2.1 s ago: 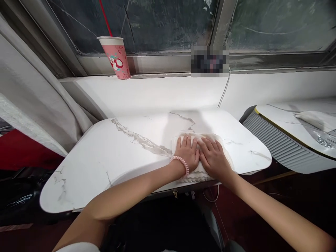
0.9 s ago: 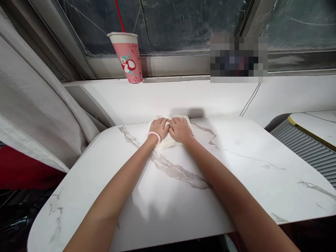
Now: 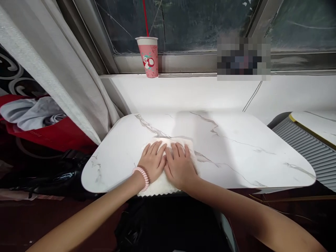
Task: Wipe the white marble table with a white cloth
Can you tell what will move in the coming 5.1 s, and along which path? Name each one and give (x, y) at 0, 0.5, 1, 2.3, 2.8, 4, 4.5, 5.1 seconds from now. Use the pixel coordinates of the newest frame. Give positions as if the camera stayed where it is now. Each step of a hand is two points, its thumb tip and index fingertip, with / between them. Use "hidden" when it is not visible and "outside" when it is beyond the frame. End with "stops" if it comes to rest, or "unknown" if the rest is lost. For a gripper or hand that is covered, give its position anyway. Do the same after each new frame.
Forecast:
white cloth: (166, 167) (159, 132) (135, 128) (133, 147) (153, 124) (184, 169) (182, 137) (199, 123)
left hand: (163, 155)/(165, 146) (157, 125)/(159, 121) (131, 122)/(134, 118) (131, 138)/(134, 133) (151, 117)/(152, 114) (183, 156)/(181, 146) (179, 128)/(180, 124) (198, 116)/(197, 113)
right hand: (165, 162)/(166, 148) (157, 127)/(159, 123) (132, 124)/(134, 120) (132, 142)/(133, 136) (152, 119)/(152, 116) (189, 162)/(183, 151) (183, 131)/(180, 127) (202, 119)/(197, 115)

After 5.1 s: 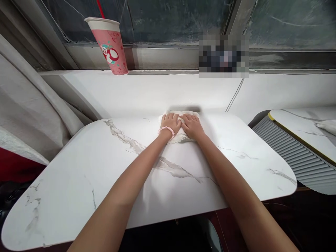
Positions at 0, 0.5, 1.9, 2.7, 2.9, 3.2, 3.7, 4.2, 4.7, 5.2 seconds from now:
white cloth: (181, 127) (190, 158) (214, 127) (244, 158) (241, 169) (223, 165) (201, 140) (180, 125) (173, 135) (162, 190)
left hand: (179, 120)/(179, 116) (187, 148)/(185, 138) (213, 119)/(209, 115) (244, 149)/(235, 139) (242, 156)/(232, 144) (224, 156)/(218, 144) (199, 130)/(197, 126) (177, 115)/(178, 113) (170, 127)/(170, 122) (160, 177)/(162, 162)
right hand: (183, 123)/(179, 118) (192, 152)/(185, 142) (216, 122)/(210, 117) (249, 154)/(239, 144) (246, 161)/(236, 150) (229, 161)/(219, 149) (202, 134)/(197, 128) (181, 117)/(178, 114) (174, 130)/(171, 125) (165, 184)/(163, 165)

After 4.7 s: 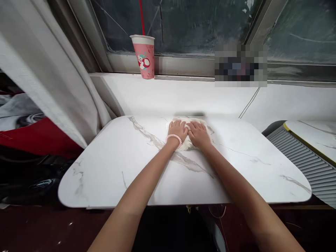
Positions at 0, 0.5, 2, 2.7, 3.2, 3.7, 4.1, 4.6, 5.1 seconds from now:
white cloth: (187, 135) (178, 180) (155, 129) (115, 181) (138, 137) (126, 130) (111, 157) (110, 190) (129, 141)
left hand: (185, 127)/(185, 123) (177, 169)/(178, 157) (153, 122)/(154, 118) (114, 165)/(122, 153) (135, 129)/(139, 125) (123, 123)/(128, 119) (109, 147)/(115, 139) (108, 176)/(116, 162) (126, 132)/(130, 128)
right hand: (189, 130)/(185, 126) (182, 175)/(179, 159) (156, 125)/(156, 120) (110, 178)/(118, 158) (136, 131)/(139, 127) (124, 125)/(127, 121) (109, 151)/(115, 141) (107, 185)/(114, 166) (128, 135)/(129, 130)

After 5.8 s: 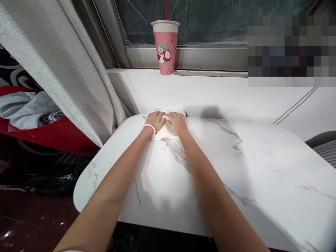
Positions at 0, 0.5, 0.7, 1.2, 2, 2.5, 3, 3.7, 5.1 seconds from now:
white cloth: (165, 125) (174, 157) (183, 191) (197, 177) (204, 128) (219, 143) (242, 204) (250, 165) (264, 161)
left hand: (163, 118)/(164, 114) (171, 149)/(170, 139) (181, 178)/(181, 161) (196, 163)/(196, 151) (205, 120)/(204, 116) (218, 136)/(215, 129) (241, 189)/(231, 169) (251, 154)/(243, 143) (269, 153)/(257, 141)
right hand: (167, 120)/(164, 116) (176, 153)/(173, 143) (185, 185)/(180, 168) (200, 171)/(196, 157) (210, 123)/(205, 119) (225, 140)/(218, 132) (250, 201)/(236, 176) (255, 158)/(244, 146) (270, 156)/(260, 145)

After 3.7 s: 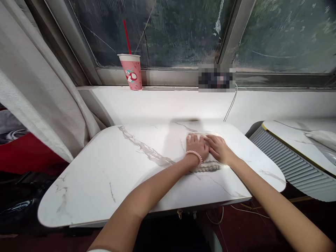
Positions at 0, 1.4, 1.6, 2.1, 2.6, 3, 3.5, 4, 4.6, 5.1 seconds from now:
white cloth: (206, 153) (215, 148) (223, 163) (247, 175) (223, 143) (210, 131) (219, 131) (231, 148) (226, 173) (197, 151)
left hand: (205, 144)/(201, 137) (216, 141)/(210, 134) (224, 157)/(216, 146) (248, 168)/(237, 154) (222, 136)/(218, 132) (210, 123)/(208, 121) (221, 125)/(215, 121) (232, 142)/(225, 135) (226, 165)/(219, 152) (195, 142)/(195, 136)
right hand: (207, 146)/(201, 139) (218, 143)/(212, 137) (225, 159)/(218, 149) (249, 169)/(239, 157) (224, 135)/(218, 133) (212, 123)/(208, 121) (223, 125)/(217, 122) (235, 142)/(227, 137) (229, 165)/(221, 156) (199, 143)/(195, 137)

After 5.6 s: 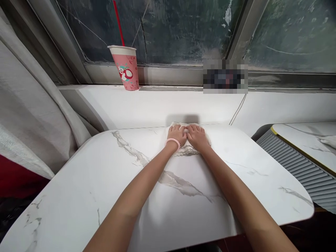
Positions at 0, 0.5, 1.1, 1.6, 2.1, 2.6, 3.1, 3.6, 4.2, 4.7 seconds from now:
white cloth: (187, 139) (168, 139) (191, 182) (210, 173) (175, 138) (173, 134) (169, 160) (126, 214) (125, 151) (117, 140)
left hand: (184, 132)/(185, 128) (166, 132)/(167, 128) (188, 171)/(185, 159) (207, 162)/(204, 151) (173, 131)/(173, 127) (170, 127)/(170, 124) (166, 150)/(168, 143) (123, 196)/(131, 177) (122, 142)/(127, 136) (116, 132)/(120, 127)
right hand: (188, 132)/(185, 129) (170, 133)/(168, 129) (194, 173)/(187, 161) (212, 162)/(204, 155) (178, 132)/(175, 129) (174, 128)/(172, 125) (172, 152)/(170, 146) (125, 203)/(128, 181) (123, 144)/(125, 139) (116, 133)/(119, 129)

